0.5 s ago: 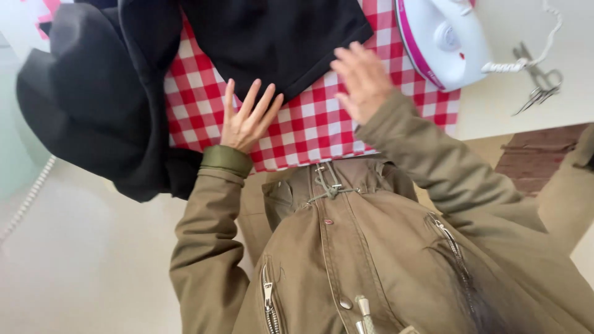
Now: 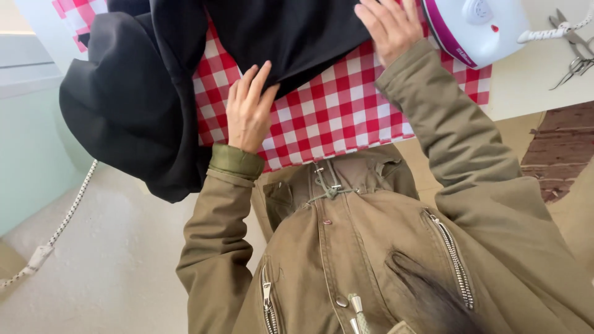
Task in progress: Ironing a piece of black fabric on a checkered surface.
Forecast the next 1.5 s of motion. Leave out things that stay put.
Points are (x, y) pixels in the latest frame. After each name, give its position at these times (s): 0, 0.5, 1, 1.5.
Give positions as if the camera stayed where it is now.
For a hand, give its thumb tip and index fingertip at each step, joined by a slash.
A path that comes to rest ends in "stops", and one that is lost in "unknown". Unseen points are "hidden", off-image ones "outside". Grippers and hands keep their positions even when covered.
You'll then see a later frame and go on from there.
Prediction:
black fabric garment: (241, 39) (240, 47) (267, 85) (324, 56)
left hand: (267, 96)/(274, 88) (242, 145)/(227, 144) outside outside
right hand: (375, 21)/(362, 6) (399, 45)/(385, 35) (393, 117)/(380, 116) (461, 62)/(463, 58)

